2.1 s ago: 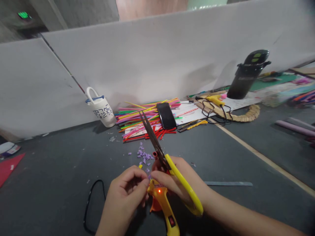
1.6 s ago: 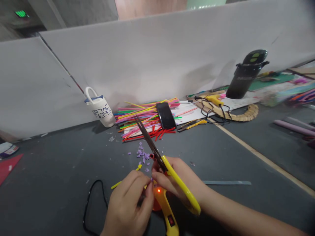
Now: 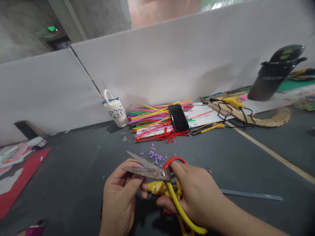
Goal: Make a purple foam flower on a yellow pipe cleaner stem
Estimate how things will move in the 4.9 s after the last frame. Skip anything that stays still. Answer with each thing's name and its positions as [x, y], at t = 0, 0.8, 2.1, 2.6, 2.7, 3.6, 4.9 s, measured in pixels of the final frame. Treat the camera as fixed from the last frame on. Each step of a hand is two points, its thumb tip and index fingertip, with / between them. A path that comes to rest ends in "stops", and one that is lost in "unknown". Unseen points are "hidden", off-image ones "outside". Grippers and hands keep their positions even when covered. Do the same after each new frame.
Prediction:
scissors with yellow and red handles: [164, 176] [164, 177] [168, 171] [164, 176] [165, 176] [179, 159] [183, 146]
small purple foam piece: [142, 168] [141, 168] [142, 168] [142, 168] [142, 167] [167, 179] hidden
left hand: [146, 173]/[140, 172] [146, 171]/[141, 170] [145, 170]/[142, 172] [146, 171]/[141, 171] [146, 170]/[143, 169] [163, 182]/[165, 185] unknown
right hand: [156, 201]/[168, 177] [155, 201]/[169, 182] [159, 187]/[174, 186] [157, 198]/[170, 182] [158, 195]/[170, 184] [172, 174]/[173, 181] [175, 156]/[178, 161]

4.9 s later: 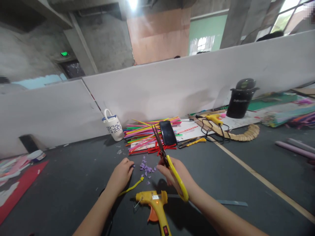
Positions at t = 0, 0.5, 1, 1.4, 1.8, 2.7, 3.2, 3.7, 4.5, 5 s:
scissors with yellow and red handles: [165, 157] [162, 159] [159, 171] [156, 179] [157, 175] [149, 185] stops
small purple foam piece: hidden [140, 171] [146, 184] [147, 183] [143, 181] [129, 173] stops
right hand: [158, 167]/[160, 170] [156, 172]/[157, 175] [151, 186]/[151, 188] [154, 192]/[153, 191] [148, 189]/[152, 186] [139, 206]/[152, 190] [139, 204]/[153, 191] [138, 206]/[153, 193] [138, 206]/[153, 191] [139, 207]/[153, 194]

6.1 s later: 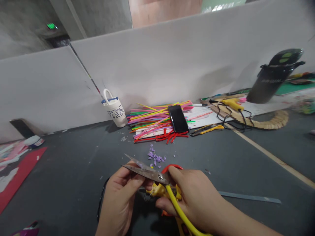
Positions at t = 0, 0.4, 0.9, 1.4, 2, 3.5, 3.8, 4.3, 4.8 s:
scissors with yellow and red handles: [162, 178] [162, 179] [163, 178] [163, 180] [163, 179] [176, 165] [175, 166] [174, 166] [166, 136]
small purple foam piece: [141, 167] [141, 167] [141, 169] [142, 169] [141, 168] [166, 191] [165, 185] [164, 182] [160, 156]
left hand: [148, 173]/[145, 170] [147, 174]/[144, 169] [148, 178]/[144, 174] [148, 179]/[143, 173] [148, 177]/[145, 170] [170, 189]/[169, 196] [165, 186]/[166, 193] [164, 183]/[165, 191] [164, 158]/[161, 160]
right hand: [154, 203]/[168, 186] [156, 200]/[171, 188] [156, 207]/[168, 185] [156, 205]/[168, 184] [157, 199]/[172, 188] [169, 189]/[170, 190] [168, 183]/[171, 186] [167, 181]/[168, 183] [163, 155]/[163, 157]

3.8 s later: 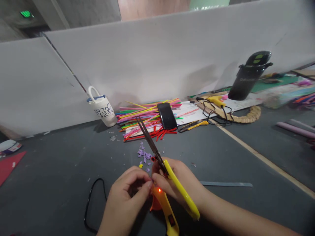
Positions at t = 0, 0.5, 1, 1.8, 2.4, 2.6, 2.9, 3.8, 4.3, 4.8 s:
scissors with yellow and red handles: [161, 161] [160, 162] [152, 133] [156, 144] [155, 127] [153, 134] [153, 137] [142, 146] stops
small purple foam piece: [152, 180] [151, 178] [146, 153] [128, 142] [138, 138] [137, 138] [137, 138] [118, 132] [119, 132] [118, 130]
left hand: [151, 181]/[152, 188] [150, 179]/[152, 186] [149, 154]/[147, 156] [130, 143]/[130, 146] [138, 138]/[138, 143] [138, 137]/[137, 143] [139, 139]/[137, 144] [121, 136]/[118, 136] [121, 135]/[118, 135] [121, 133]/[119, 135]
right hand: [155, 178]/[157, 181] [154, 176]/[154, 179] [149, 152]/[148, 153] [146, 155]/[146, 154] [144, 140]/[142, 140] [145, 145]/[141, 144] [145, 144]/[142, 145] [130, 169]/[144, 151] [129, 168]/[144, 150] [126, 167]/[145, 153]

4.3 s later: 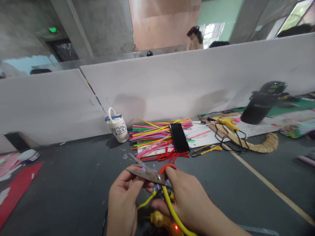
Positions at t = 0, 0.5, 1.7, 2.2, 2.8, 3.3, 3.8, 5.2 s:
scissors with yellow and red handles: [160, 179] [158, 179] [158, 181] [158, 182] [158, 180] [158, 182] [158, 182] [171, 167]
small purple foam piece: [144, 169] [143, 168] [141, 170] [141, 168] [141, 169] [141, 169] [141, 169] [162, 177]
left hand: [147, 173]/[143, 171] [147, 172]/[144, 173] [145, 174]/[143, 173] [146, 174]/[145, 173] [146, 175]/[143, 173] [146, 176]/[143, 173] [146, 176]/[145, 174] [163, 179]/[164, 185]
right hand: [151, 205]/[162, 183] [148, 203]/[163, 186] [151, 205]/[163, 188] [149, 207]/[163, 191] [151, 206]/[163, 186] [150, 208]/[164, 191] [150, 205]/[165, 192] [166, 180]/[165, 183]

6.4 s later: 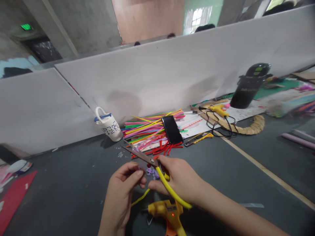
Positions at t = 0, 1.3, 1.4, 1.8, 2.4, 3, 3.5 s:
scissors with yellow and red handles: [154, 163] [150, 174] [150, 174] [154, 171] [164, 160] [155, 165] [150, 178]
small purple foam piece: [141, 168] [130, 166] [130, 165] [133, 170] [154, 176] [136, 169] [128, 168]
left hand: [144, 171]/[142, 170] [132, 173]/[130, 173] [132, 172]/[130, 171] [135, 172]/[135, 176] [152, 178]/[155, 185] [138, 170]/[136, 171] [131, 174]/[126, 175]
right hand: [148, 184]/[157, 172] [143, 193]/[155, 179] [143, 193]/[155, 179] [147, 185]/[153, 183] [159, 176]/[159, 180] [146, 191]/[156, 175] [141, 201]/[153, 180]

